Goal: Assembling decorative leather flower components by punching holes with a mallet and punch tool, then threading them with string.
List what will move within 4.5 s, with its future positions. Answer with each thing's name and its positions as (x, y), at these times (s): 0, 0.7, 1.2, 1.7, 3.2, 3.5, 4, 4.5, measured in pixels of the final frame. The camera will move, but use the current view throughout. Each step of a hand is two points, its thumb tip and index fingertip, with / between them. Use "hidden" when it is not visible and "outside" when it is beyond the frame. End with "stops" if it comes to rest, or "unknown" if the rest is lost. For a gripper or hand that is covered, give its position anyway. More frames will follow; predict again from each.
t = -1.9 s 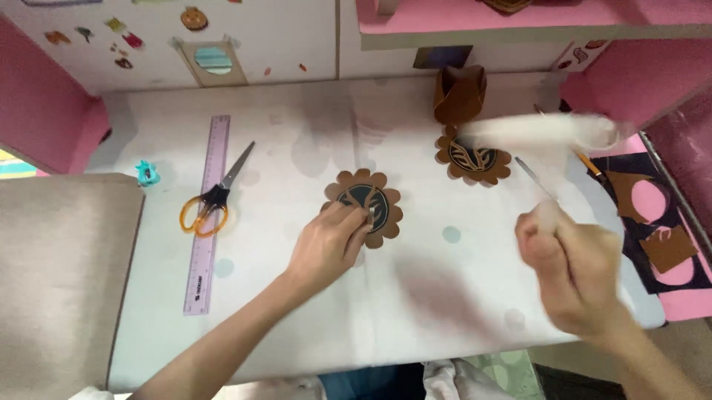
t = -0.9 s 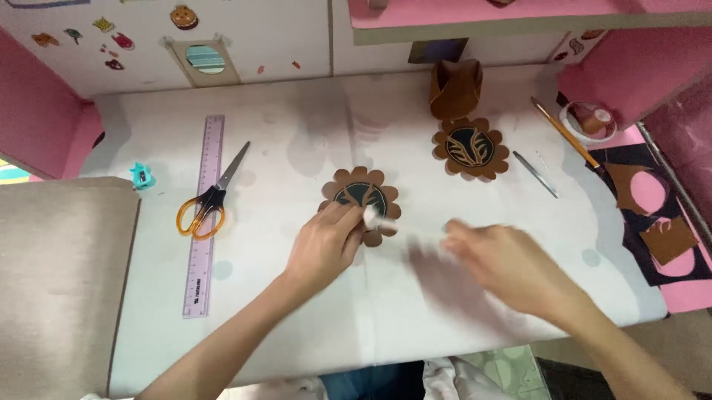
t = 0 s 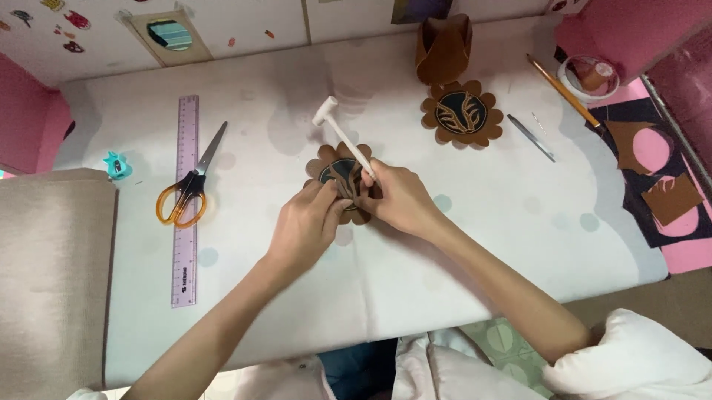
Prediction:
metal punch tool: (344, 189) (338, 192) (326, 186) stops
left hand: (347, 201)/(339, 203) (343, 200)/(333, 205) (338, 192)/(329, 202) stops

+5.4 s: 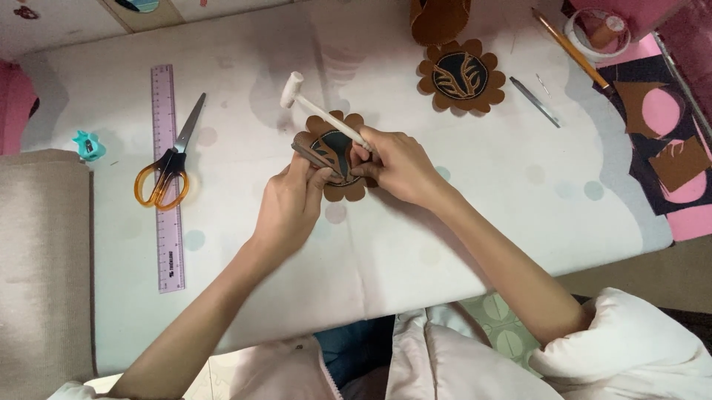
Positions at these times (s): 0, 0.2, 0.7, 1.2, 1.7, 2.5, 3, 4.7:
small white mallet: (319, 112) (319, 110) (371, 75) (333, 100) (333, 100) (331, 99) (368, 65) (388, 151)
metal punch tool: (311, 157) (312, 156) (313, 156) (313, 156) (319, 158) (322, 159) (330, 157) (347, 161)
left hand: (323, 170)/(320, 178) (324, 170)/(320, 177) (324, 168)/(321, 178) (324, 168)/(319, 178) (330, 167)/(322, 177) (333, 169)/(324, 178) (339, 172)/(329, 180) (336, 176)/(340, 174)
right hand: (350, 173)/(364, 162) (354, 171)/(364, 163) (371, 145)/(387, 137) (348, 177)/(363, 161) (350, 175)/(365, 159) (348, 176)/(365, 159) (382, 112)/(390, 137) (450, 190)/(464, 191)

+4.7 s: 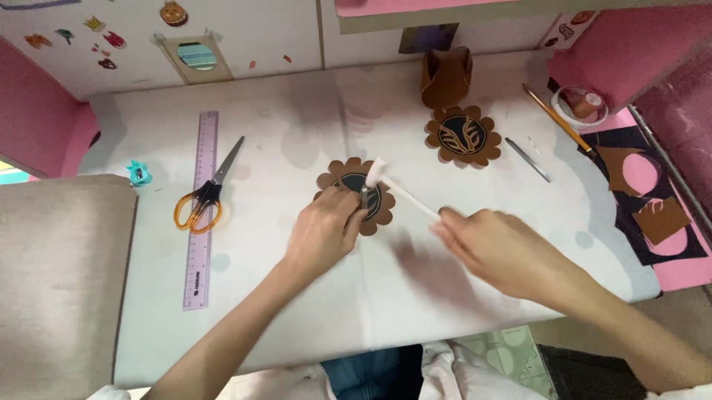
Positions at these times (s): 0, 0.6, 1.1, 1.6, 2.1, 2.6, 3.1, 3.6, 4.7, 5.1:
small white mallet: (400, 192) (391, 188) (392, 203) (405, 194) (404, 183) (484, 133) (612, 104) (580, 83) (381, 145) (367, 146)
right hand: (453, 228)/(466, 230) (466, 227)/(479, 214) (457, 225)/(457, 224) (476, 229)/(470, 220) (503, 224)/(494, 222) (507, 211)/(509, 210) (508, 195)/(511, 209) (512, 207)/(494, 201) (379, 213)/(401, 204) (366, 218)/(383, 201)

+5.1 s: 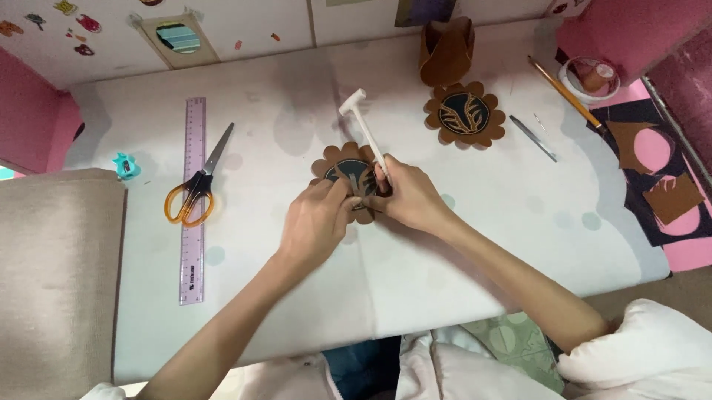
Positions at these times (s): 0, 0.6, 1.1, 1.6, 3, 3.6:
small white mallet: (364, 128) (359, 129) (462, 128) (477, 146) stops
metal punch tool: (355, 187) (346, 184) (323, 149) (420, 175) stops
brown thread spool: (596, 77) (596, 77) (596, 77) (596, 77) (602, 77) (515, 133)
sewing needle: (540, 122) (540, 122) (542, 122) (545, 121) (334, 198) (272, 229)
left hand: (355, 198)/(345, 200) (351, 193)/(340, 195) (345, 171)/(343, 179) (426, 177)/(406, 199) (327, 200)/(334, 190) (270, 228)/(260, 212)
right hand: (364, 204)/(382, 186) (365, 203)/(379, 187) (475, 149)/(481, 174) (551, 128)/(561, 127) (599, 70)/(625, 60) (521, 149)/(525, 113)

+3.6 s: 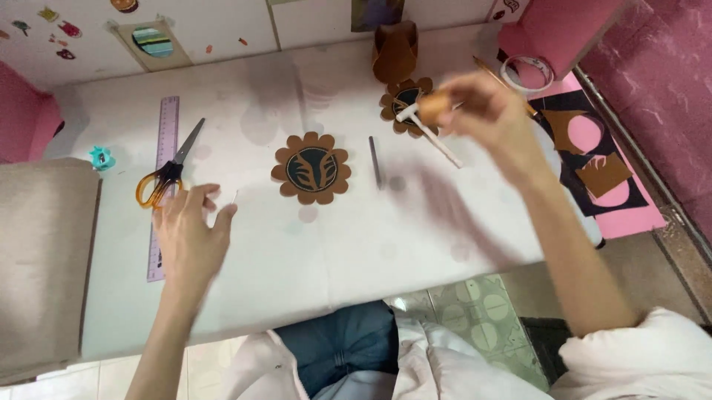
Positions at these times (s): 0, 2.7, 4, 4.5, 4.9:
brown thread spool: (436, 108) (631, 105) (582, 107) (567, 84) (535, 86)
length of thin thread: hidden hidden hidden (155, 316) (187, 304)
left hand: (231, 206)/(221, 192) (5, 214)/(7, 222) unknown
right hand: (442, 120)/(442, 90) (641, 87)/(626, 103) (584, 88)/(605, 106) (577, 71)/(573, 81) (518, 77)/(548, 74)

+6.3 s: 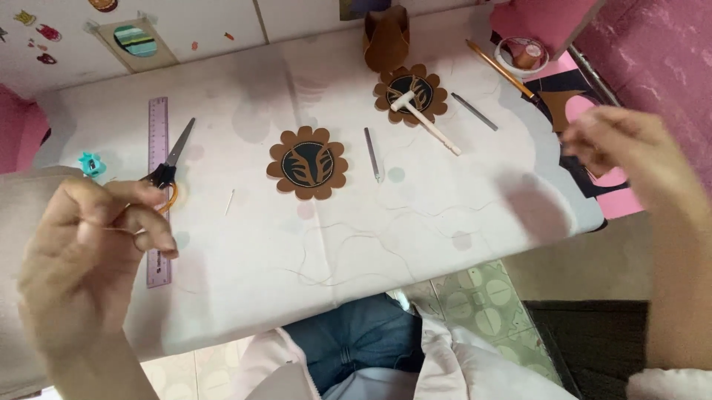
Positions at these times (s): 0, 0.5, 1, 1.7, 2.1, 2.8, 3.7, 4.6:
sewing needle: (229, 201) (229, 201) (229, 201) (237, 197) (281, 189) (293, 185) stops
length of thin thread: (350, 239) (320, 229) (321, 251) (319, 251) (320, 245) stops
left hand: (105, 225)/(116, 230) (312, 196)/(310, 196) (291, 198)/(291, 195) (230, 199)/(227, 203) (275, 190)/(282, 186) (287, 186)/(296, 191) stops
right hand: (578, 118)/(563, 135) (319, 197)/(318, 207) (289, 203)/(291, 219) (295, 198)/(288, 202) (293, 191)/(286, 192) (299, 188)/(291, 185) stops

